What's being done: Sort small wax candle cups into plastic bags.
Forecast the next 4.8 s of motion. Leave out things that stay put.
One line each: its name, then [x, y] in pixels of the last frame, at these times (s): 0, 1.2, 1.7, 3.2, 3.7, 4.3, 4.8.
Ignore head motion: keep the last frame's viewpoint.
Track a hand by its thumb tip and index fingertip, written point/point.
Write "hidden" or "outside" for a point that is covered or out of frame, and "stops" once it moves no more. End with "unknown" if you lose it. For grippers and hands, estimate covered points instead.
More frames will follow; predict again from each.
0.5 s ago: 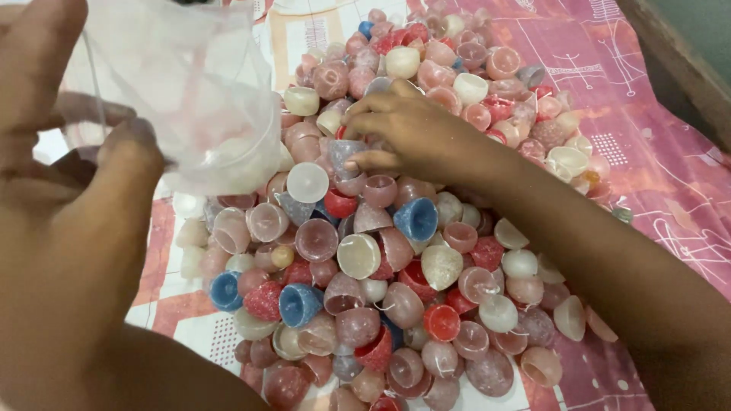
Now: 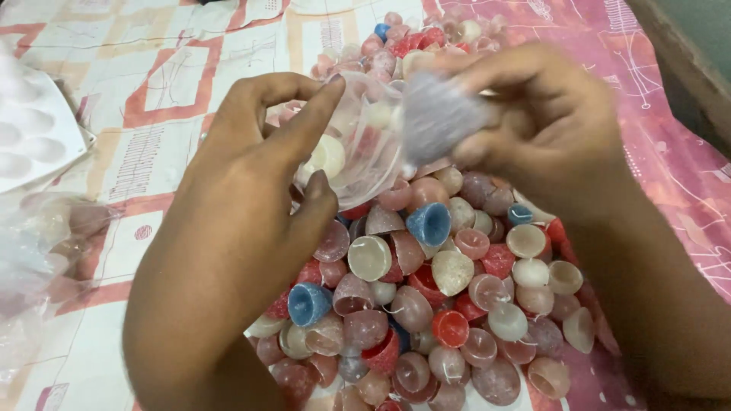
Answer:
clear plastic zip bag: [348, 139] [360, 138] [359, 136] [416, 98] [532, 105] [524, 159] [513, 193]
grey-purple wax candle cup: [440, 118] [350, 152] [352, 150] hidden hidden hidden hidden
left hand: [320, 185]/[338, 83] [316, 184]/[327, 94] [317, 183]/[327, 93] [296, 29]/[295, 29] [531, 64]/outside [486, 156]/[477, 87] [477, 179]/[464, 126]
right hand: [451, 136]/[446, 95] [414, 174]/[403, 153] [420, 172]/[423, 137] unknown

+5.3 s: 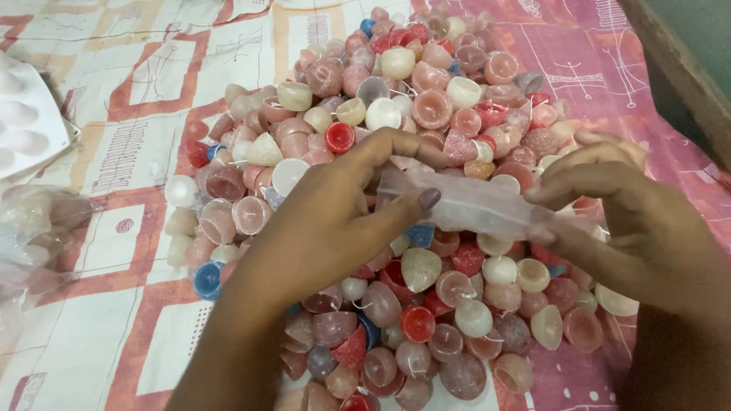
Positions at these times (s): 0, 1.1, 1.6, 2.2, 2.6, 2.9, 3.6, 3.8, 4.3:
clear plastic zip bag: [474, 205] [463, 209] [457, 212] [461, 207] [466, 207] [420, 150] [33, 232] [34, 224] [45, 233]
left hand: [434, 196]/[439, 155] [440, 237]/[434, 211] [427, 186]/[435, 179] [435, 223]/[453, 214] [438, 217]/[451, 214] [386, 132]/[381, 123] [13, 241]/outside [77, 233]/[63, 216] [177, 277]/[149, 228]
right hand: [537, 248]/[533, 197] [508, 247]/[506, 221] [495, 240]/[494, 198] [506, 240]/[485, 218] [498, 234]/[484, 203] [546, 155]/[562, 125] [510, 162]/[515, 156] [508, 168]/[507, 157] [585, 208]/[576, 199]

